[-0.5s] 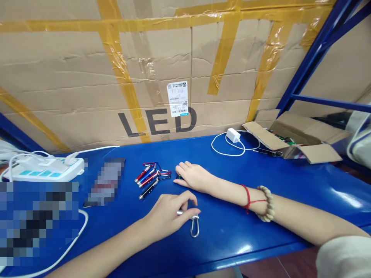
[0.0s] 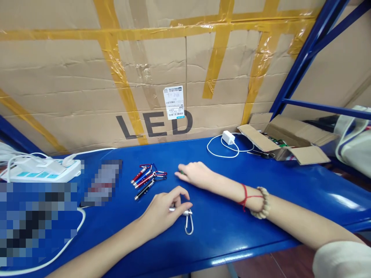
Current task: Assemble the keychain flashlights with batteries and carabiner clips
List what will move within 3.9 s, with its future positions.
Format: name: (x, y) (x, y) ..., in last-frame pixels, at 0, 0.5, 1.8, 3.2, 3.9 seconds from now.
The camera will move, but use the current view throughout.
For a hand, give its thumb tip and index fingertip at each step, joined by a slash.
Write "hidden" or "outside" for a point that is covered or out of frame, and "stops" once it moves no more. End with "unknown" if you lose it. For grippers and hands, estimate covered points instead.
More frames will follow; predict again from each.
silver keychain flashlight: (179, 210) (177, 197) (165, 189) (172, 200) (168, 193)
silver carabiner clip: (189, 224) (186, 204) (183, 179) (181, 191) (176, 183)
green and black carabiner clips: (225, 159) (273, 141) hidden hidden hidden
flashlight end cap: (188, 212) (188, 194) (175, 182) (180, 195) (173, 187)
left hand: (189, 202)/(188, 201) (187, 198)/(185, 193) (176, 182)/(175, 184) (180, 195)/(182, 198) (176, 190)/(179, 193)
right hand: (176, 172)/(183, 171) (264, 127)/(274, 129) (186, 172)/(176, 181) (183, 190)/(177, 191) (181, 189)/(183, 188)

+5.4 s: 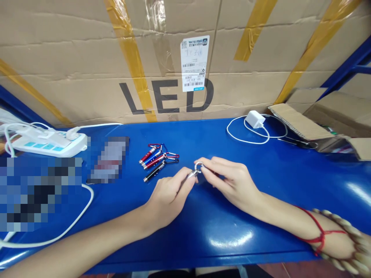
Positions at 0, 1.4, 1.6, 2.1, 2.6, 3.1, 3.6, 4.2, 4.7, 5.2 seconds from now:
silver carabiner clip: (199, 167) (199, 157) stops
flashlight end cap: (194, 173) (194, 169) (195, 169) (197, 166) (204, 163) stops
left hand: (192, 176)/(196, 183) (189, 175)/(191, 179) (193, 179)/(200, 178) (187, 173)/(192, 172) (187, 175)/(191, 175) (194, 182)/(193, 180) (192, 180)/(195, 176) (193, 180)/(196, 177) (190, 178)/(190, 176) (193, 180)/(192, 180)
right hand: (203, 171)/(193, 175) (194, 170)/(192, 174) (196, 168)/(192, 170) (201, 165)/(195, 166) (197, 182)/(190, 176) (197, 181)/(196, 179) (205, 173)/(199, 170) (202, 183)/(196, 181) (200, 179)/(196, 169) (199, 178)/(198, 175)

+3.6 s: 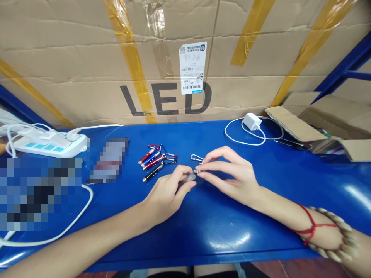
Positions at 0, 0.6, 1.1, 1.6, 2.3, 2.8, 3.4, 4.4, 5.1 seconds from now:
small button battery: (197, 171) (195, 171) (195, 171) (196, 177) (196, 181) (193, 178) (199, 176) (199, 166) hidden
left hand: (190, 179)/(193, 176) (192, 180)/(194, 177) (188, 178)/(188, 176) (192, 180)/(190, 180) (194, 181)/(197, 183) (192, 183)/(195, 184) (190, 181)/(190, 185) (190, 179)/(192, 183) (194, 182)/(195, 184)
right hand: (202, 173)/(197, 170) (200, 182)/(193, 181) (198, 179)/(194, 169) (197, 178)/(196, 176) (201, 181)/(194, 179) (197, 184)/(190, 183) (193, 177)/(196, 171) (200, 168)/(198, 167) (199, 169)/(193, 159)

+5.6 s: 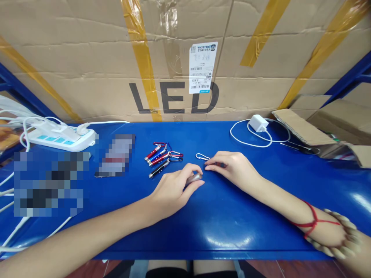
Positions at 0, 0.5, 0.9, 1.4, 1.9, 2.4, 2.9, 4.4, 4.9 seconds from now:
silver keychain flashlight: (194, 178) (195, 176) (200, 186) (200, 186) (196, 177) (196, 180) (194, 176) hidden hidden
flashlight end cap: (206, 165) (202, 174) (206, 186) (205, 187) (203, 178) (203, 180) (198, 176) hidden hidden
left hand: (200, 180)/(201, 175) (197, 177)/(201, 177) (204, 187)/(204, 186) (203, 186)/(207, 185) (197, 177)/(204, 175) (197, 180)/(205, 179) (192, 178)/(197, 179) unknown
right hand: (206, 167)/(204, 168) (204, 172)/(203, 174) (205, 192)/(208, 185) (203, 190)/(207, 190) (210, 177)/(204, 176) (206, 179)/(202, 188) (200, 178)/(197, 179) (204, 177)/(196, 165) (204, 177)/(196, 166)

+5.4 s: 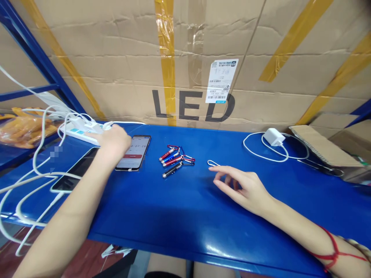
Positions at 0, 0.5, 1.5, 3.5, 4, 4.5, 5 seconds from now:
silver keychain flashlight: hidden (210, 192) (208, 188) (200, 174) (201, 179) stops
flashlight end cap: hidden (212, 192) (212, 187) hidden hidden hidden (203, 177)
left hand: (131, 131)/(129, 132) (211, 196)/(210, 196) (208, 191)/(210, 191) (198, 177)/(198, 176) (200, 182)/(199, 180) (199, 181)/(197, 181) (201, 179)/(202, 183)
right hand: (217, 182)/(209, 171) (220, 191)/(210, 189) (207, 187)/(214, 191) unknown

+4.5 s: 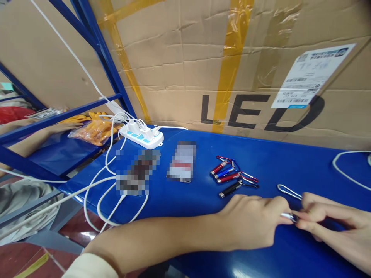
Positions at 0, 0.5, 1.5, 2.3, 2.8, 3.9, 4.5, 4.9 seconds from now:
silver keychain flashlight: (287, 216) (285, 214) (288, 212) (288, 211) (290, 218) (299, 223) (307, 220) (310, 220)
flashlight end cap: hidden (305, 220) (309, 219) (314, 218) (316, 225) (316, 229) (324, 223) (324, 221)
left hand: (290, 221)/(282, 217) (290, 217)/(293, 224) (297, 219)/(303, 217) (298, 216)/(310, 220) (297, 222)/(311, 233) (300, 222)/(315, 235) (310, 221)/(326, 223) (312, 225)/(324, 223)

